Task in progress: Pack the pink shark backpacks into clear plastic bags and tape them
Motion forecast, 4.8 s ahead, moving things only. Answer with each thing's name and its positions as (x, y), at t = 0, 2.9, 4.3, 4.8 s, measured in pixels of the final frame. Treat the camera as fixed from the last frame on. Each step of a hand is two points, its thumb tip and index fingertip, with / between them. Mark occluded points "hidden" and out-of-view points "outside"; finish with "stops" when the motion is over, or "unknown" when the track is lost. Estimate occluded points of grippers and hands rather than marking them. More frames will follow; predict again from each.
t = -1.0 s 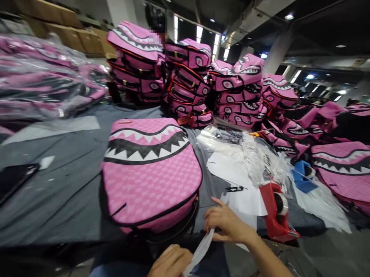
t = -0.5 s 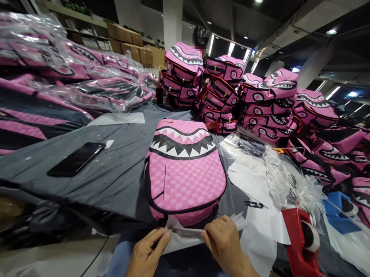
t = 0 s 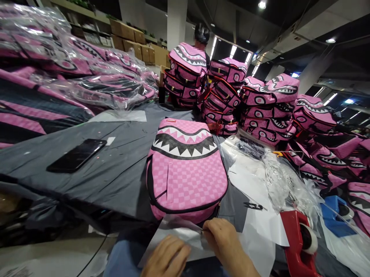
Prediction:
pink shark backpack: (186, 169) (186, 169) (184, 156) (183, 154)
white wrapping paper strip: (184, 237) (196, 232) (198, 197) (189, 204)
left hand: (186, 248)/(194, 244) (178, 238)/(184, 233) (175, 192)/(184, 193) (158, 195)/(179, 190)
right hand: (204, 226)/(203, 232) (215, 223)/(213, 219) (207, 199)/(218, 191) (199, 213)/(209, 197)

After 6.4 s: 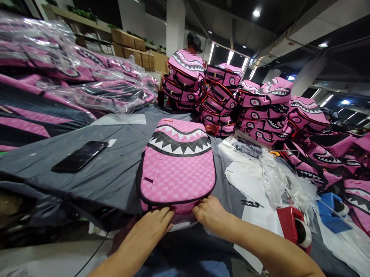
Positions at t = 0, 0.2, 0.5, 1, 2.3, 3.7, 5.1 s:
white wrapping paper strip: (183, 223) (182, 222) (184, 223) (184, 223) (193, 223) (181, 224) (186, 224)
left hand: (167, 219)/(173, 214) (164, 220)/(170, 221) (165, 225)/(175, 229) (172, 221)/(174, 226) (188, 227)/(185, 234) (146, 229)/(166, 224) (160, 219)/(178, 219)
right hand: (195, 213)/(196, 214) (193, 216)/(196, 216) (193, 215)/(195, 215) (193, 224)/(196, 215) (200, 209)/(198, 211) (190, 228)/(196, 221) (194, 226)/(200, 221)

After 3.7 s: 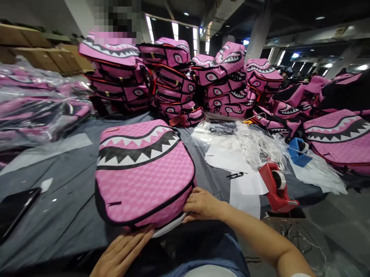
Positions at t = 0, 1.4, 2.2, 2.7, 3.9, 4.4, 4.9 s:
white wrapping paper strip: (169, 226) (175, 223) (174, 225) (190, 215) hidden hidden (190, 195)
piece of clear tape: hidden hidden hidden hidden hidden (289, 194) (240, 219)
left hand: (129, 251)/(147, 237) (141, 235)/(158, 226) (151, 244)/(170, 234) (188, 221)/(188, 227) unknown
right hand: (180, 225)/(186, 215) (185, 220)/(190, 213) (183, 228)/(192, 215) (185, 220)/(185, 208) (286, 195)/(282, 196) (293, 196)/(292, 202) (243, 209)/(240, 217)

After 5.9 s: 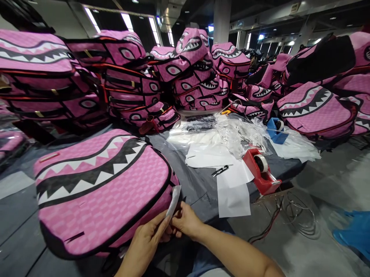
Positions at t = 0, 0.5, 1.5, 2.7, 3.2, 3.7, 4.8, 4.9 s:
pink shark backpack: (104, 192) (104, 192) hidden (82, 197) (93, 198) stops
white wrapping paper strip: (172, 205) (173, 202) (126, 246) stops
translucent white wrapping sheet: (233, 196) (233, 196) (233, 196) (233, 196) (233, 196) (229, 190) (218, 200) (222, 230)
left hand: (173, 216)/(176, 214) (169, 217)/(170, 209) unknown
right hand: (159, 219)/(168, 213) (173, 214)/(174, 216) (177, 185)/(180, 188) outside (213, 219)/(218, 204) (221, 202)/(228, 198) (211, 194)/(218, 200) (201, 218)/(210, 220)

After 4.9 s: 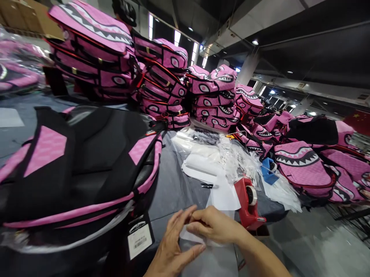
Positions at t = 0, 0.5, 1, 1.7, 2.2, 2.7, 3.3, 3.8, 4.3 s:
translucent white wrapping sheet: (208, 250) (161, 246) (160, 270) (105, 241) (98, 239) (99, 243) (81, 254) (104, 235) (91, 245)
left hand: (198, 241)/(192, 208) (152, 254)/(151, 246) (147, 205)/(151, 210) (127, 256)/(138, 246) (97, 259)/(97, 252) (108, 238)/(112, 233) (101, 238)/(107, 234) (110, 229)/(107, 229) (105, 233)/(108, 234)
right hand: (189, 231)/(195, 237) (172, 212)/(172, 225) (159, 256)/(166, 261) (116, 219)/(133, 222) (119, 232)/(122, 231) (123, 214)/(131, 223) (104, 236)/(99, 239) (109, 229)/(109, 225) (103, 237)/(108, 237)

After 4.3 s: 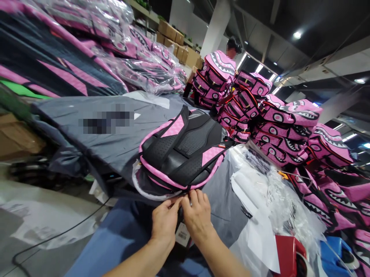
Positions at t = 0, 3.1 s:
right hand: (183, 198)/(182, 200) (190, 195)/(190, 198)

